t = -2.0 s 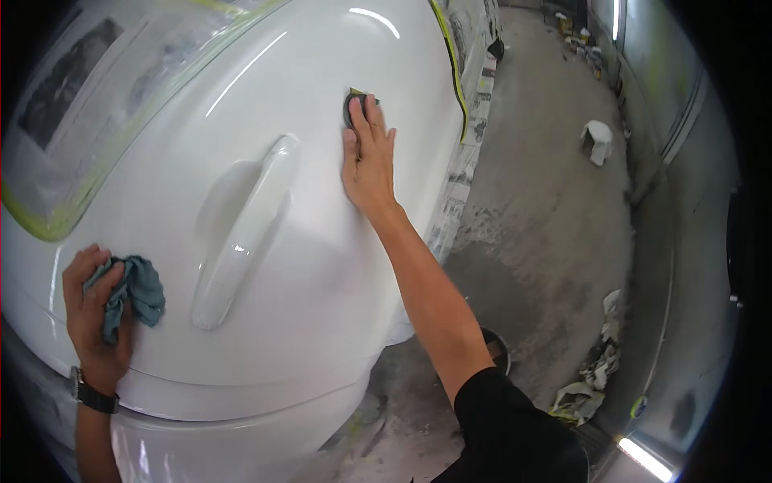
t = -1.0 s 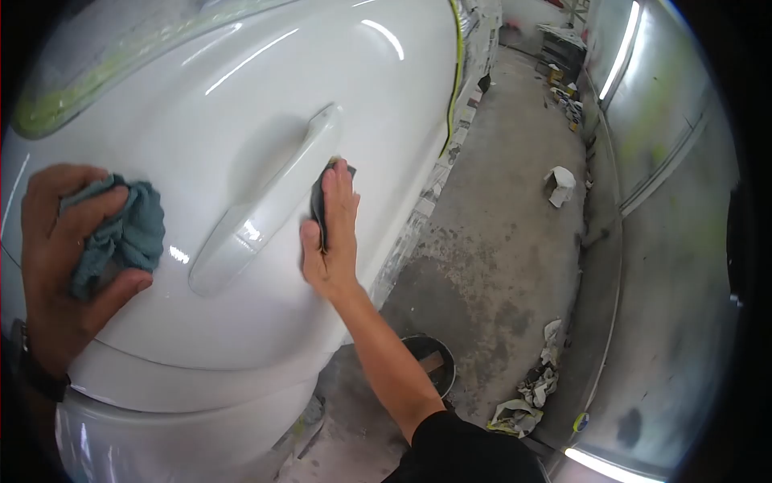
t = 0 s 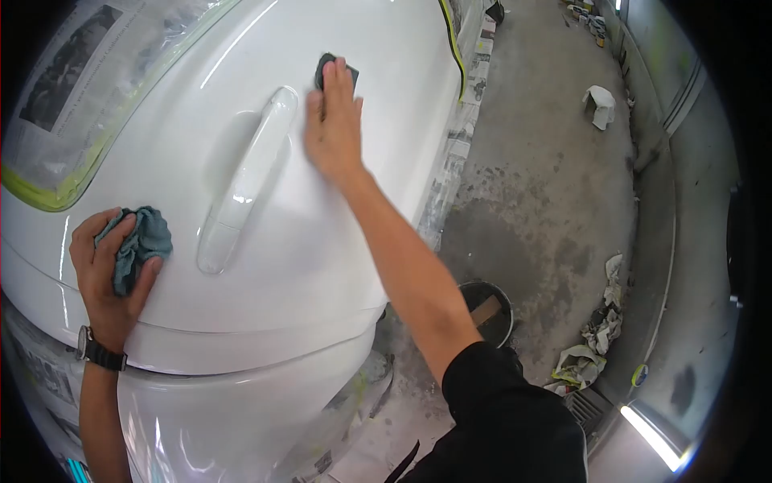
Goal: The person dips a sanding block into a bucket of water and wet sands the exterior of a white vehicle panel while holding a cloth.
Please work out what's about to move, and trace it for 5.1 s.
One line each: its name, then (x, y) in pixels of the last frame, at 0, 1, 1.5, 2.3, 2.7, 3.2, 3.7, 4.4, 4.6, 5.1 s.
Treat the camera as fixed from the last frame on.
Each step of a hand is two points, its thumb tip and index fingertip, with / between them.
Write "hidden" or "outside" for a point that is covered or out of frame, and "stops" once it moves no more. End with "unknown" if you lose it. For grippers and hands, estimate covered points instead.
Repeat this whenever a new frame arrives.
dark sanding block with yellow edge: (333, 76) (334, 71) (358, 108) (390, 128) (390, 124) (380, 149) (408, 287) (514, 281) (508, 292) (468, 320)
crumpled teal cloth: (139, 244) (138, 242) (138, 244) (139, 245) (139, 246) (139, 245) (137, 240) (136, 245) (135, 243) (121, 247)
left hand: (143, 261)/(128, 219) (139, 270)/(124, 232) (141, 266)/(124, 227) (143, 261)/(127, 220) (138, 261)/(127, 220) (143, 258)/(130, 218) (141, 252)/(126, 215) (132, 266)/(125, 216) (130, 266)/(123, 217) (125, 252)/(107, 220)
right hand: (311, 108)/(329, 72) (325, 86)/(341, 60) (343, 124)/(366, 104) (381, 138)/(388, 122) (371, 143)/(386, 121) (368, 164)/(378, 142) (409, 297)/(406, 283) (512, 278)/(513, 289) (507, 287)/(510, 297) (467, 324)/(466, 317)

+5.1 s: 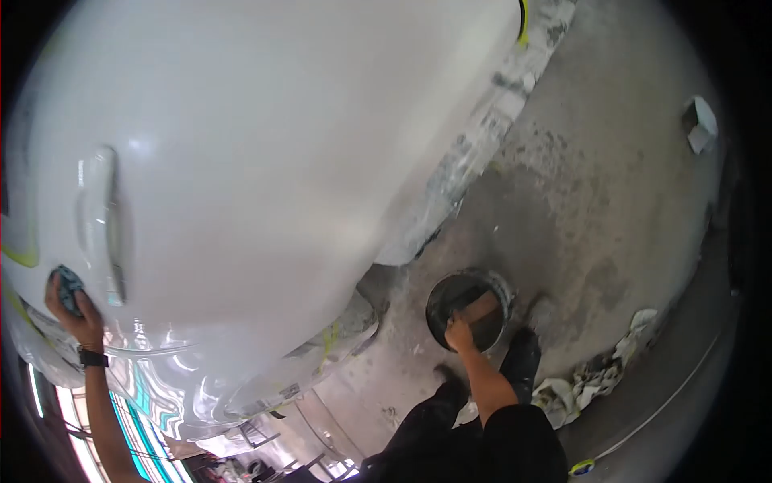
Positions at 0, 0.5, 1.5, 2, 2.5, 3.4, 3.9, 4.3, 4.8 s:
dark sanding block with yellow edge: (452, 319) (422, 304) (213, 188) (258, 109) (268, 132) (197, 196) (202, 261) (221, 237) (173, 202)
right hand: (448, 323)/(454, 313) (462, 314)/(469, 301) (201, 209)/(225, 167) (223, 132)/(276, 92) (238, 154)/(285, 114) (193, 221)/(195, 183) (198, 266)/(198, 235) (222, 251)/(218, 223) (187, 224)/(168, 197)

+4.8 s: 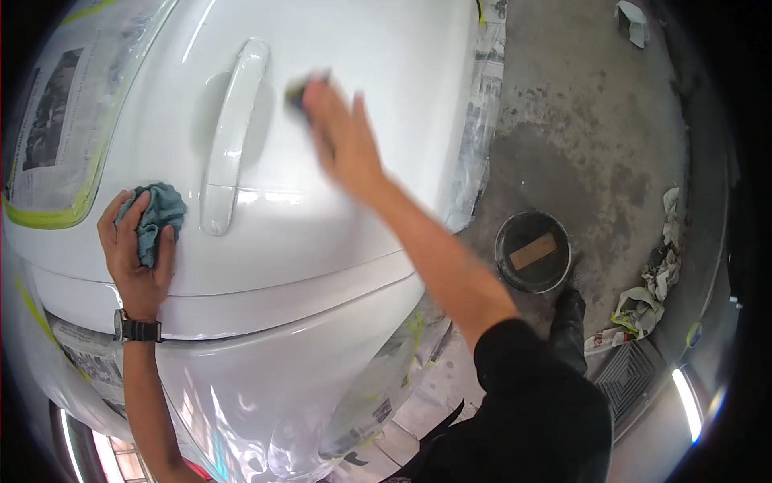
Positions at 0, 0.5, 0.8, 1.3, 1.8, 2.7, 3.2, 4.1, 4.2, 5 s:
dark sanding block with yellow edge: (308, 103) (358, 38) (304, 243) (346, 127) (357, 72) (380, 51) (385, 58) (349, 258) (352, 205) (366, 261)
right hand: (314, 130)/(308, 93) (339, 57)/(363, 28) (305, 261)/(295, 223) (344, 153)/(342, 119) (359, 86)/(357, 62) (354, 66)/(381, 47) (385, 71)/(386, 50) (344, 285)/(339, 254) (347, 233)/(346, 201) (353, 293)/(351, 260)

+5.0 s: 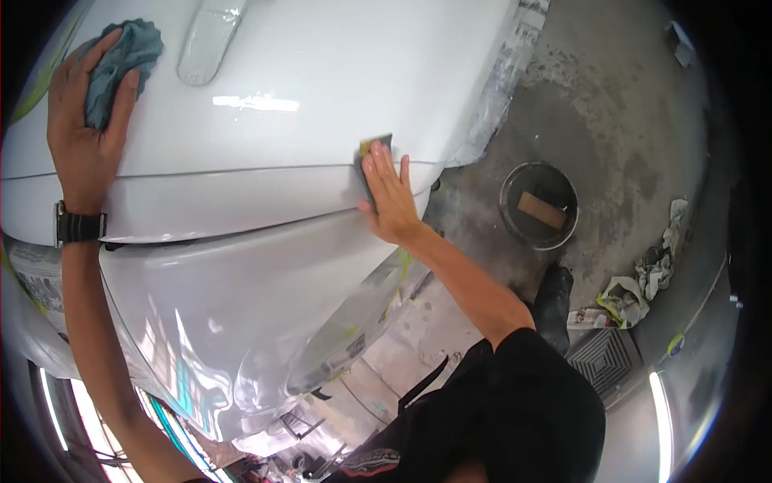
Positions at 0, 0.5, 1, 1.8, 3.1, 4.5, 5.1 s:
dark sanding block with yellow edge: (376, 164) (284, 165) (208, 182) (222, 168) (256, 180) (344, 174) outside
right hand: (352, 202)/(359, 158) (268, 221)/(265, 165) (206, 251)/(185, 190) (222, 228)/(200, 172) (243, 239)/(245, 175) (320, 217)/(327, 161) outside

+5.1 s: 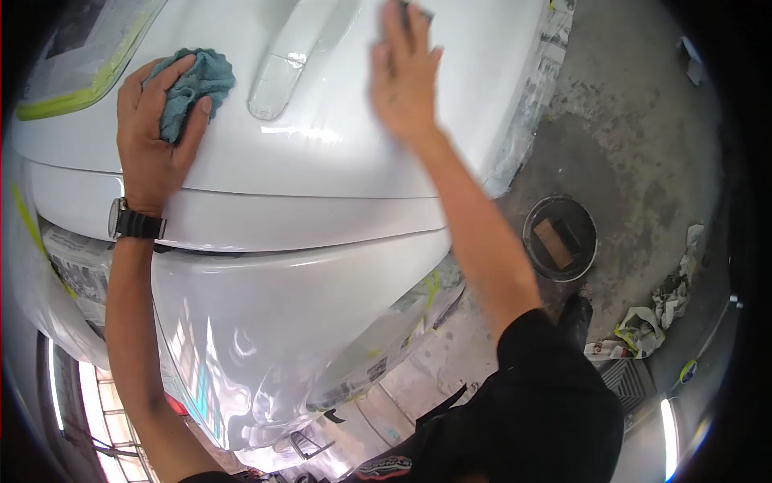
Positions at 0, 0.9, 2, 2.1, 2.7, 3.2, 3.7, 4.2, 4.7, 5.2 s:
dark sanding block with yellow edge: (409, 27) (318, 157) (461, 17) (443, 48) (414, 75) (412, 11) outside outside outside (440, 28)
right hand: (376, 49)/(389, 10) (293, 198)/(299, 146) (443, 41)/(458, 17) (421, 68)/(442, 39) (409, 105)/(410, 68) (410, 37)/(405, 6) outside outside (446, 7)/outside (428, 46)/(438, 18)

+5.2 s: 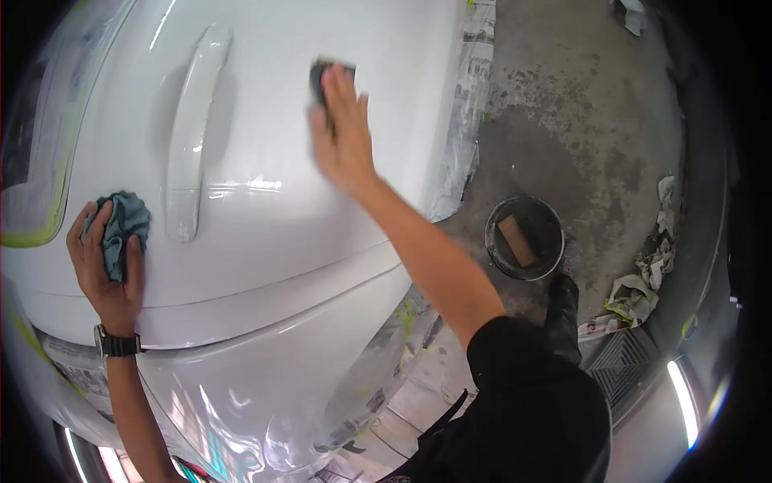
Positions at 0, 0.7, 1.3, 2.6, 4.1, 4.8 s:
dark sanding block with yellow edge: (330, 87) (340, 91) (324, 238) (322, 197) (245, 215) (225, 204)
crumpled teal cloth: (121, 227) (121, 229) (121, 230) (122, 228) (119, 231) (112, 246)
left hand: (121, 237)/(106, 203) (121, 239)/(107, 205) (120, 237)/(105, 203) (124, 237)/(107, 203) (130, 237)/(104, 207) (119, 238)/(103, 237)
right hand: (321, 111)/(327, 75) (314, 119)/(337, 77) (311, 261)/(317, 217) (310, 235)/(309, 192) (245, 250)/(228, 207) (211, 230)/(209, 183)

